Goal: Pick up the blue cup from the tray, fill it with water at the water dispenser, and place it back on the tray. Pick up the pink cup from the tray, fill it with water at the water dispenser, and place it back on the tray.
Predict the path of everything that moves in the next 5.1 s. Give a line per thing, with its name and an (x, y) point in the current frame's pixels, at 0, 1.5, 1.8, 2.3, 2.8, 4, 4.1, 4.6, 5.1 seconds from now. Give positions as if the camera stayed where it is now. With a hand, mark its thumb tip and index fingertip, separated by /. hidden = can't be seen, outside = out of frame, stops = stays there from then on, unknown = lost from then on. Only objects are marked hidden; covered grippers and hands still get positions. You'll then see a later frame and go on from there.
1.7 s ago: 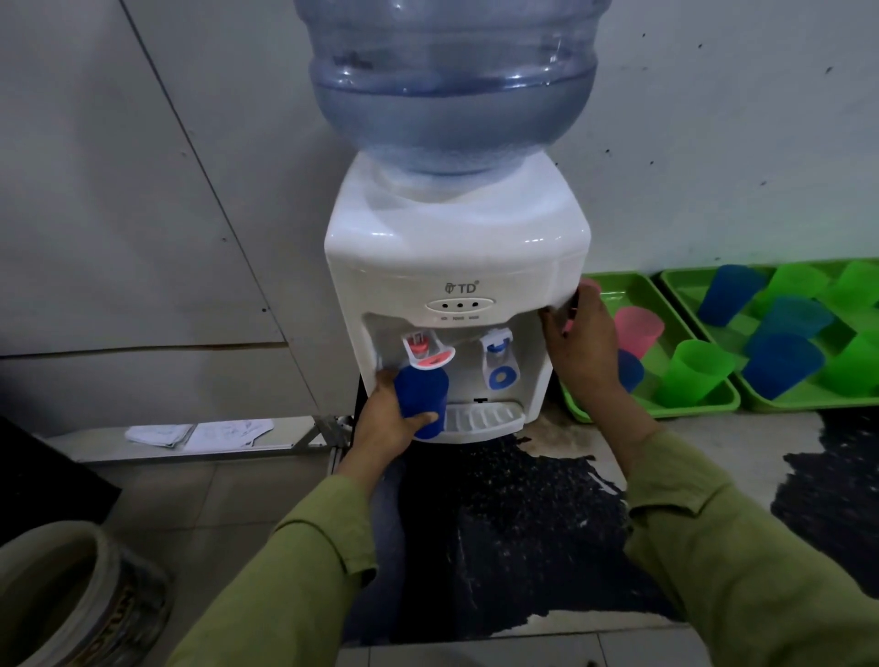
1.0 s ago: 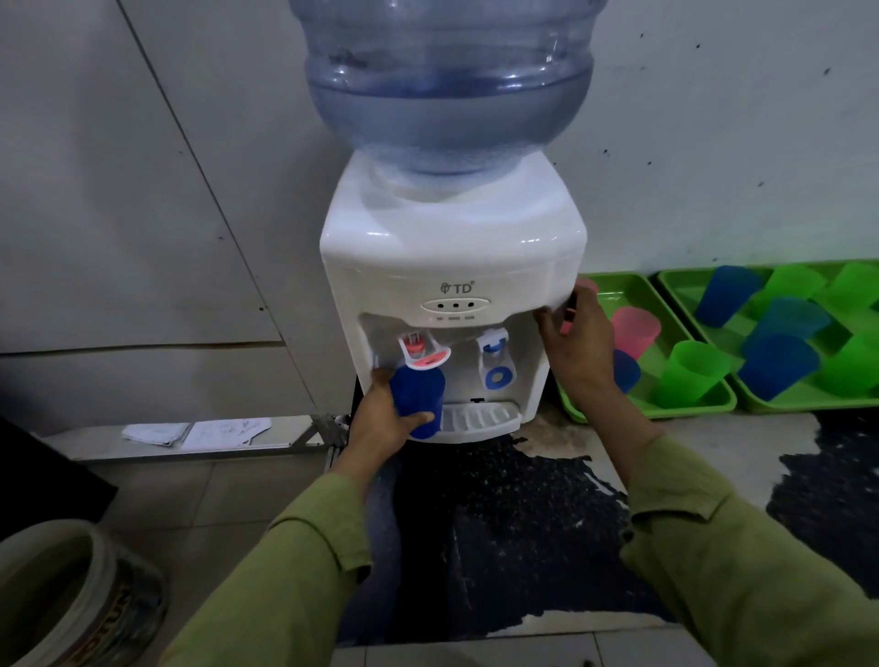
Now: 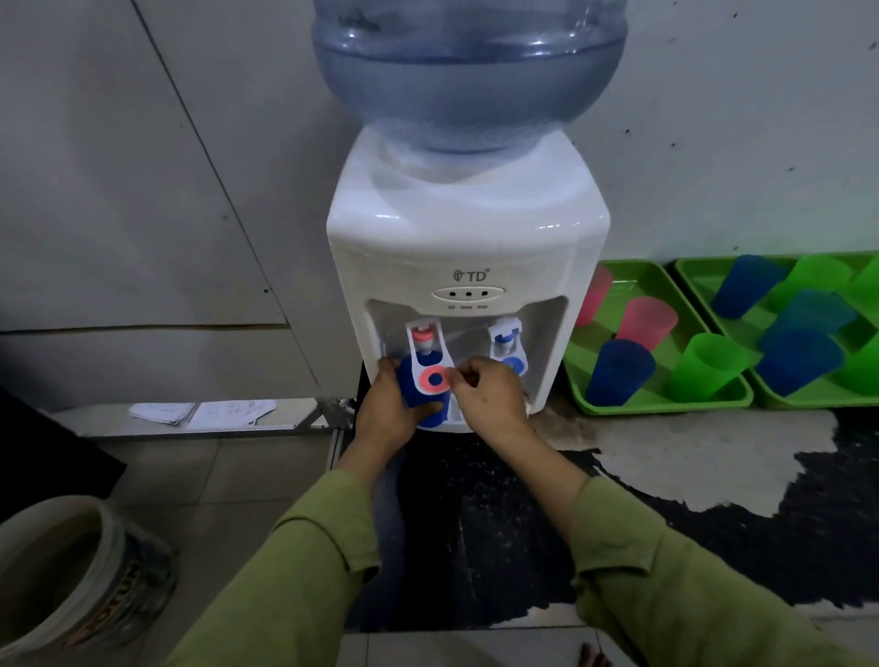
blue plastic cup: (422, 391) (662, 335) (712, 252) (669, 250) (659, 281) stops
pink plastic cup: (595, 293) (595, 293) (595, 293) (595, 293) (595, 293) (595, 282) (597, 272) (682, 239) (625, 382)
left hand: (440, 407)/(408, 368) (685, 352)/(632, 307) (737, 265)/(686, 229) (681, 262)/(649, 229) (672, 293)/(636, 264) (606, 292)/(567, 268) (610, 281)/(569, 259) (705, 244)/(647, 213) (660, 402)/(602, 338)
right hand: (448, 367)/(454, 381) (703, 293)/(704, 294) (725, 255)/(727, 257) (692, 304)/(693, 293) (685, 314)/(683, 310) (691, 315)/(687, 317) (696, 313)/(692, 318) (711, 287)/(708, 270) (645, 362)/(639, 345)

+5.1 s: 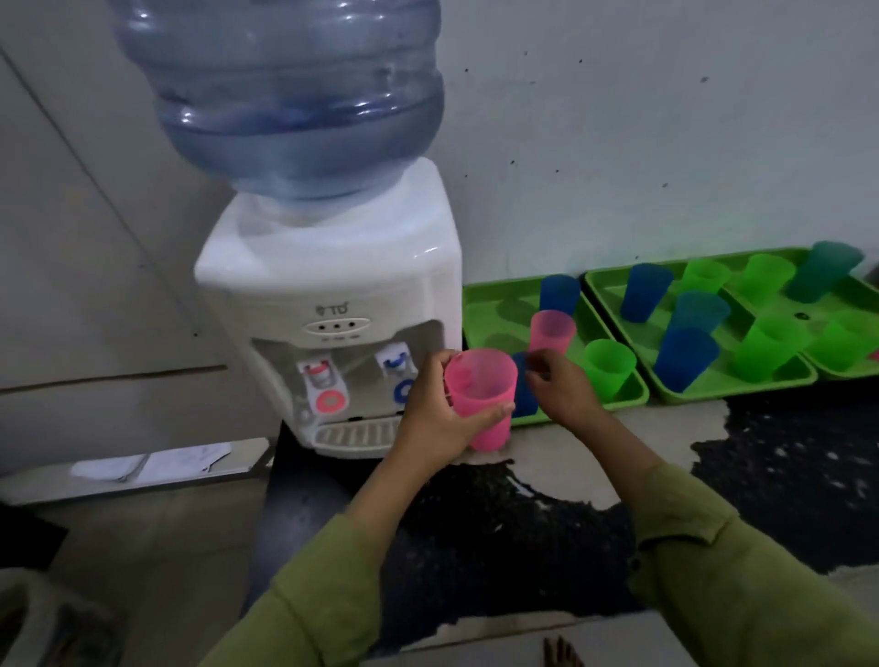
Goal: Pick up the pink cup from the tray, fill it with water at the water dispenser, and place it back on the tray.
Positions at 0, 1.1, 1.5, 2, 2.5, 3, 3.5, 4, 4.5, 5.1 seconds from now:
pink plastic cup: (482, 396) (411, 405) (406, 408) (411, 414) (410, 412) stops
left hand: (513, 411)/(467, 356) (434, 424)/(402, 383) (425, 417)/(390, 381) (389, 397)/(383, 401) (375, 400)/(373, 408) (352, 378)/(367, 397) (293, 377)/(239, 356) (300, 377)/(243, 356) (308, 377)/(244, 356) (337, 368)/(327, 371)
right hand: (529, 374)/(527, 357) (458, 439)/(458, 414) (416, 448)/(430, 408) (385, 429)/(416, 399) (394, 438)/(415, 400) (396, 440)/(414, 398) (396, 431)/(415, 398) (397, 432)/(417, 401) (397, 432)/(418, 400) (398, 442)/(415, 400)

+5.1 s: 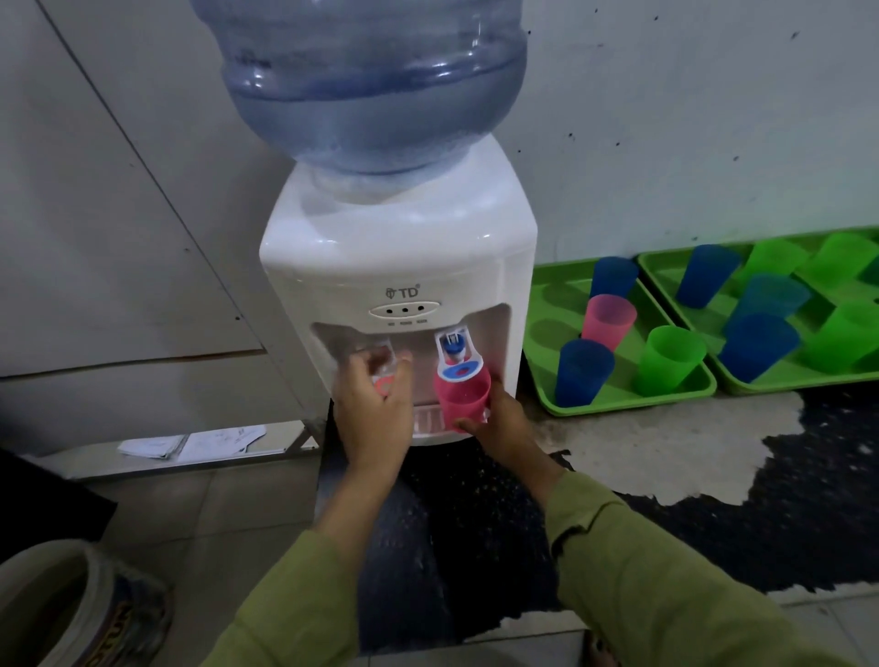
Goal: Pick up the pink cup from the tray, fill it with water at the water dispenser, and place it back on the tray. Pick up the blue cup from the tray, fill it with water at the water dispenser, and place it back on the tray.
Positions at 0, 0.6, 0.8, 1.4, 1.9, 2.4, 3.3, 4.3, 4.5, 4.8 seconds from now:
pink plastic cup: (463, 396) (465, 400) (466, 403) (469, 399) (487, 423) (572, 345) (557, 276) (550, 297) stops
blue and white tap lever: (461, 369) (472, 379) (469, 388) (465, 376) stops
left hand: (404, 353)/(392, 356) (457, 382)/(452, 374) (453, 389)/(445, 380) (447, 381)/(441, 371) (453, 424)/(447, 409) (534, 424)/(531, 407) (581, 408)/(545, 364) (585, 415)/(549, 379) (596, 435)/(555, 398) (647, 456)/(615, 423)
right hand: (456, 430)/(472, 386) (451, 426)/(471, 383) (454, 422)/(470, 388) (447, 420)/(467, 380) (477, 451)/(496, 409) (555, 377)/(585, 328) (558, 296)/(562, 251) (602, 285)/(616, 243) (661, 290)/(670, 262) (777, 308)/(780, 296)

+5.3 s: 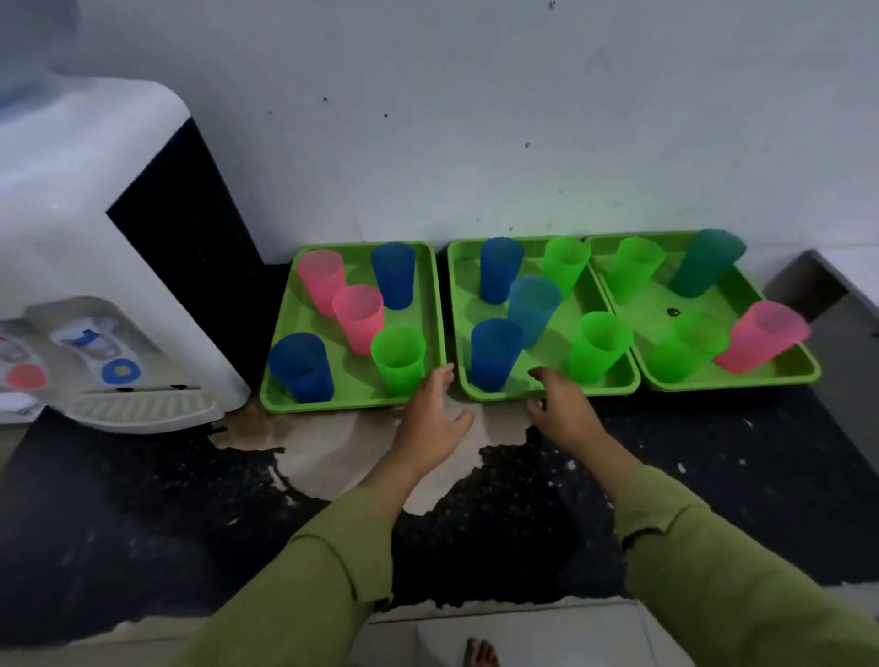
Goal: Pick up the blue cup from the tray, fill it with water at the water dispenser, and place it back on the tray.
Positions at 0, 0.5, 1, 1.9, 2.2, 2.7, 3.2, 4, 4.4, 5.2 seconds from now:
blue plastic cup: (493, 353) (497, 349) (491, 354) (196, 441) (136, 432) (134, 390) (140, 389) (150, 394) (150, 388) (139, 390)
blue and white tap lever: (119, 370) (119, 370) (119, 370) (119, 370) (119, 370) (119, 370) (119, 370) (104, 386) (77, 365) (61, 365)
left hand: (474, 409)/(451, 365) (513, 369)/(473, 327) (511, 372)/(472, 337) (205, 465)/(190, 416) (138, 442)/(129, 402) (144, 406)/(124, 367) (127, 411)/(113, 363) (70, 376)/(76, 380) (37, 358)/(53, 376) (29, 355)/(34, 372)
right hand: (527, 399)/(535, 372) (530, 421)/(526, 383) (529, 421)/(525, 382) (323, 436)/(338, 421) (222, 419)/(238, 400) (185, 392)/(195, 369) (161, 420)/(185, 382) (114, 416)/(163, 371) (116, 415)/(169, 370) (106, 418)/(159, 373)

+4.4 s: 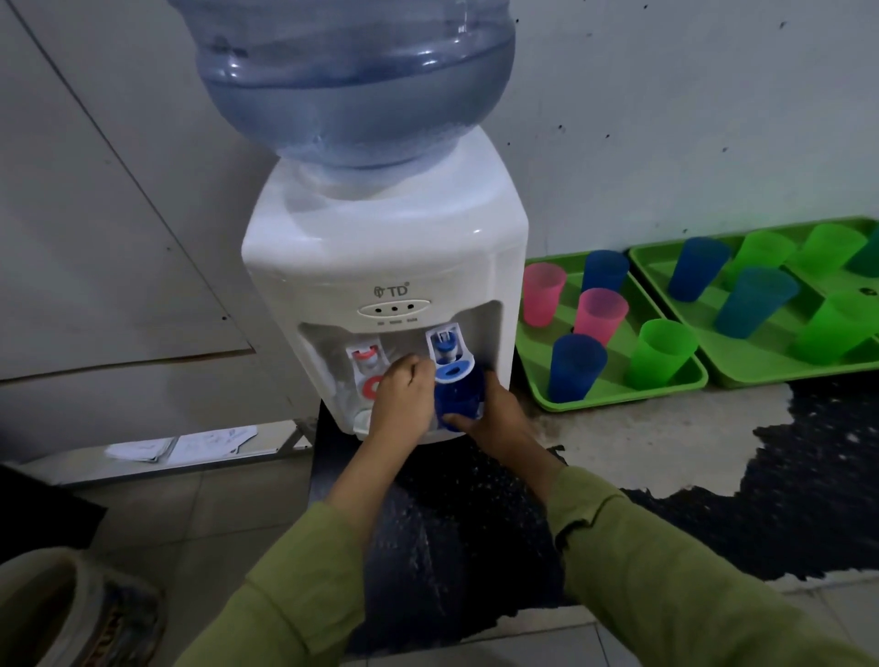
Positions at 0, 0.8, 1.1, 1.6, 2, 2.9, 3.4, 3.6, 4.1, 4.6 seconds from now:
blue plastic cup: (459, 393) (457, 394) (457, 395) (458, 395) (458, 398) (465, 407) (506, 422) (562, 424) (751, 383) (769, 324)
left hand: (420, 363)/(431, 379) (424, 359)/(435, 374) (428, 359)/(436, 371) (433, 360)/(436, 373) (437, 368)/(436, 372) (427, 385)/(422, 379) (474, 422)/(472, 421) (529, 421)/(525, 418) (688, 403)/(659, 386) (698, 424)/(652, 386)
right hand: (443, 419)/(468, 377) (443, 421)/(468, 379) (442, 419)/(468, 374) (440, 418)/(468, 370) (443, 417)/(468, 373) (450, 431)/(478, 390) (493, 450)/(518, 419) (551, 448)/(575, 410) (742, 403)/(768, 366) (758, 338)/(790, 302)

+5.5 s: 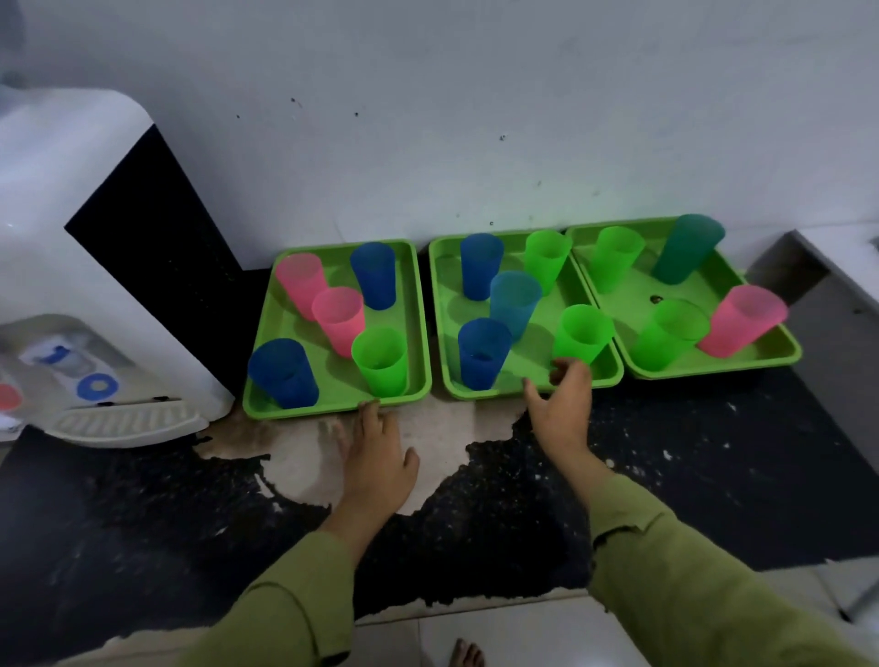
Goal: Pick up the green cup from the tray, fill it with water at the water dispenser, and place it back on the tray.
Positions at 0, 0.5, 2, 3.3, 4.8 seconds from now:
green plastic cup: (580, 338) (579, 339) (109, 464) (63, 411) (66, 406)
red and white tap lever: (8, 396) (8, 396) (8, 396) (27, 391) (45, 365)
left hand: (412, 446)/(394, 413) (442, 453)/(450, 426) (85, 501)/(75, 455) (51, 438)/(27, 392) (55, 437)/(21, 396)
right hand: (526, 379)/(556, 362) (560, 337)/(616, 320) (110, 406)/(174, 353) outside/(14, 387) (75, 367)/(85, 359)

